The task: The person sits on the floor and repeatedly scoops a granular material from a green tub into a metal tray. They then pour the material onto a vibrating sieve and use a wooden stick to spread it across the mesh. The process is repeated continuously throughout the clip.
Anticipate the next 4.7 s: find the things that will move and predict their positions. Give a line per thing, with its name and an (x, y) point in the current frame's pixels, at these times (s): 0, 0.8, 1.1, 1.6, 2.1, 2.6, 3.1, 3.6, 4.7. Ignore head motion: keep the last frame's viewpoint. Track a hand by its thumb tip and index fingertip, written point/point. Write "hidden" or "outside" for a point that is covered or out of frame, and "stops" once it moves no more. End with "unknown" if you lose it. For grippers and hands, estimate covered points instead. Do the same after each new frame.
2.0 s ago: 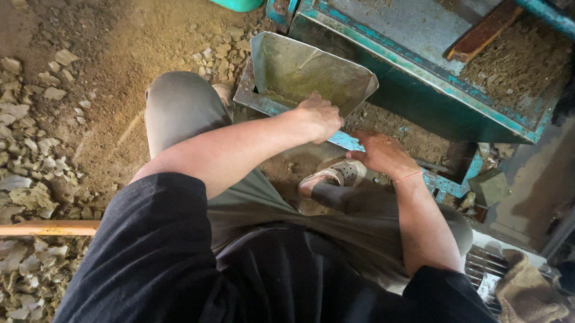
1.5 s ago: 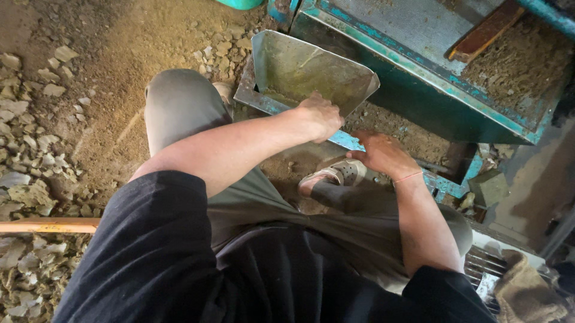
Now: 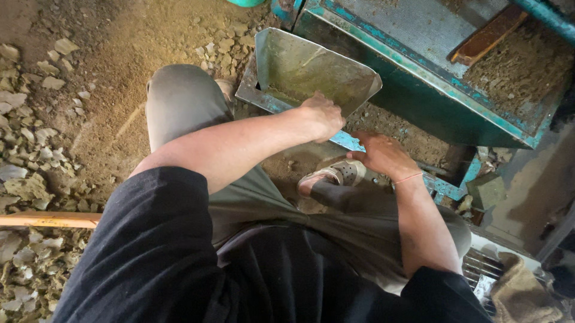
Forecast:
left hand: (321, 134)/(330, 128) (317, 137)/(327, 128) (318, 139)/(327, 130) (318, 137)/(328, 128) (320, 135)/(328, 128) (319, 136)/(328, 129) (322, 133)/(328, 129) (321, 132)/(327, 128) (333, 137)/(333, 134)
right hand: (347, 155)/(352, 135) (347, 156)/(352, 136) (346, 156)/(352, 136) (347, 157)/(352, 135) (346, 156)/(352, 135) (348, 157)/(352, 135) (347, 157)/(352, 136) (346, 156)/(351, 134) (458, 71)/(470, 69)

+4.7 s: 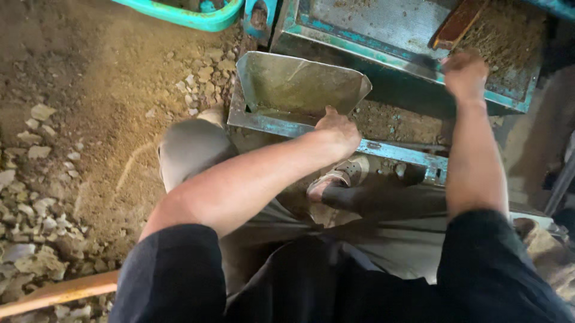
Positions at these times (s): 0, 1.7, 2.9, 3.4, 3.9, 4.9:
brown wooden stick: (459, 22) hidden (374, 6) (364, 8) (326, 6) hidden
left hand: (346, 146)/(344, 142) (326, 176)/(337, 159) (337, 161)/(341, 149) (341, 164)/(344, 153) (336, 161)/(330, 151) (325, 181)/(327, 174)

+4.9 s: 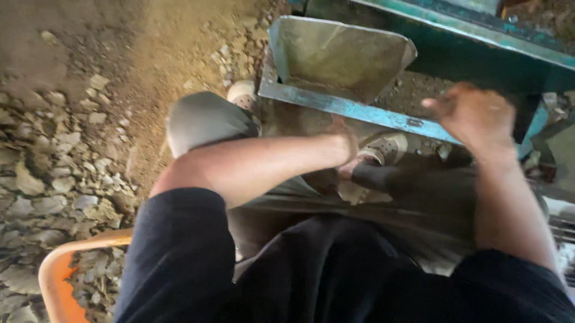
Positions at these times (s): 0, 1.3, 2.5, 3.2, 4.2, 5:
left hand: (345, 155)/(347, 148) (349, 149)/(358, 141) (335, 133)/(349, 113) (365, 135)/(380, 115) (355, 126)/(358, 119) (355, 127)/(362, 118)
right hand: (427, 104)/(451, 101) (383, 130)/(388, 124) (405, 130)/(410, 114) (394, 127)/(401, 112) (403, 131)/(405, 112) (403, 131)/(405, 111)

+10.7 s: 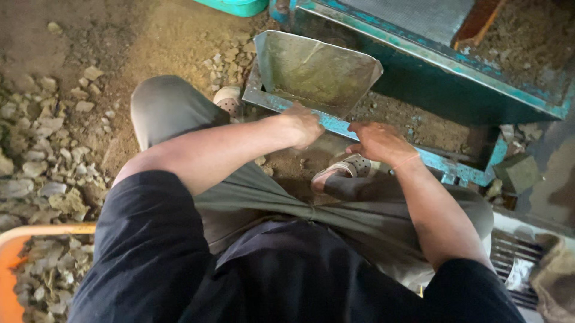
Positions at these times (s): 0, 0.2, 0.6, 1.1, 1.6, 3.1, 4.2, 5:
left hand: (304, 141)/(310, 135) (308, 139)/(310, 134) (323, 144)/(342, 125) (314, 149)/(334, 129) (294, 151)/(297, 143) (292, 142)/(300, 136) (288, 144)/(301, 135) (288, 146)/(301, 136)
right hand: (348, 151)/(351, 130) (358, 151)/(361, 131) (366, 151)/(373, 136) (358, 151)/(364, 136) (344, 158)/(344, 134) (338, 155)/(340, 134) stops

